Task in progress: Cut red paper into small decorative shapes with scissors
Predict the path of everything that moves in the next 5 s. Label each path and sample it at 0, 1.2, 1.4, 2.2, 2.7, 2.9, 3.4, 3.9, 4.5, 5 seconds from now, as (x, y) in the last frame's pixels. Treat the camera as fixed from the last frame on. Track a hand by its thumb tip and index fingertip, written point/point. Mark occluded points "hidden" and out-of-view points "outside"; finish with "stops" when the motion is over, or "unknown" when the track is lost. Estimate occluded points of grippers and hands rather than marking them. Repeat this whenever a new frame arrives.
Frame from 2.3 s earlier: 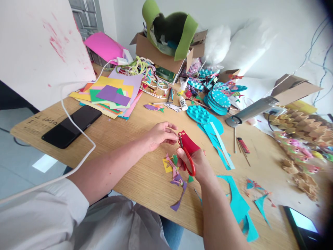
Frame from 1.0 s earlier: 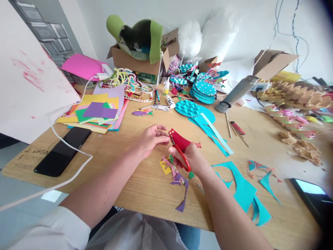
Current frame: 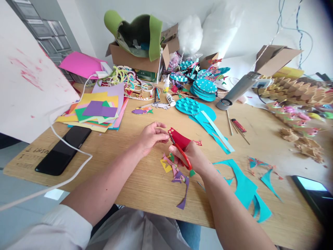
red-handled scissors: (181, 151) (182, 150) (183, 150) (184, 148) (184, 149) (180, 154) (177, 161) (190, 141) (193, 139) (188, 142)
small red paper sheet: (180, 139) (181, 138) (183, 137) (185, 136) (184, 136) (178, 141) (169, 130) (173, 130) (172, 131) (172, 134)
left hand: (170, 137)/(166, 127) (166, 133)/(161, 125) (157, 134)/(153, 126) (147, 134)/(151, 127) (152, 128)/(154, 126) (167, 127)/(167, 127) (167, 129)/(166, 129) (171, 131)/(169, 131) (174, 137)/(174, 135) (173, 133)/(173, 133)
right hand: (165, 151)/(173, 154) (166, 149)/(176, 155) (168, 146)/(178, 153) (169, 145)/(179, 150) (168, 147)/(178, 153) (165, 155)/(176, 159) (163, 166)/(175, 166) (174, 140)/(182, 137) (177, 137)/(184, 137) (172, 142)/(180, 140)

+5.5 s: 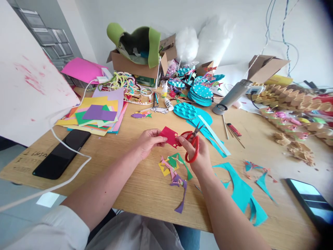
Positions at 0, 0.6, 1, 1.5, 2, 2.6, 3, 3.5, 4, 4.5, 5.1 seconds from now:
red-handled scissors: (192, 142) (189, 143) (190, 142) (189, 143) (188, 143) (183, 148) (177, 152) stops
small red paper sheet: (170, 137) (167, 138) (168, 141) (169, 144) (166, 138) (161, 137) (161, 139) (163, 141) stops
left hand: (170, 139)/(169, 137) (172, 141)/(173, 137) (173, 143)/(174, 140) (175, 148)/(175, 145) (172, 141)/(172, 137) (168, 135)/(161, 134) (167, 136)/(161, 133) (169, 138)/(164, 133) stops
right hand: (178, 138)/(182, 139) (174, 142)/(181, 140) (176, 141)/(181, 139) (174, 141)/(180, 140) (173, 142)/(179, 141) (172, 143)/(176, 150) (164, 151)/(175, 158) (163, 152)/(173, 158) (163, 150)/(171, 158) stops

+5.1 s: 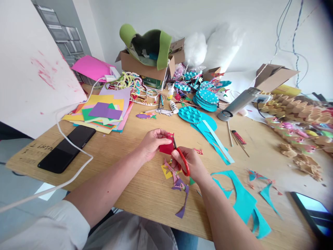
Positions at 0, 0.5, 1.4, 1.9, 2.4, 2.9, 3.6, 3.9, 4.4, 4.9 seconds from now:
small red paper sheet: (167, 145) (167, 145) (166, 146) (165, 146) (165, 146) (165, 145) (165, 143) (164, 141) (165, 137) (165, 136)

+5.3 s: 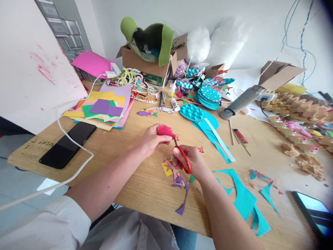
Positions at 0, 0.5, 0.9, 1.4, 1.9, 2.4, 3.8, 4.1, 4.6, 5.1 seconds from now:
small red paper sheet: (165, 131) (166, 130) (167, 132) (168, 131) (167, 132) (171, 131) (175, 132) (179, 133) stops

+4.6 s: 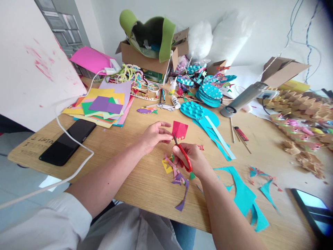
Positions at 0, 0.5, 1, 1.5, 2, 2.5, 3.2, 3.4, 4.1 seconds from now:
small red paper sheet: (180, 131) (180, 132) (183, 135) (182, 135) (183, 137) (183, 139) stops

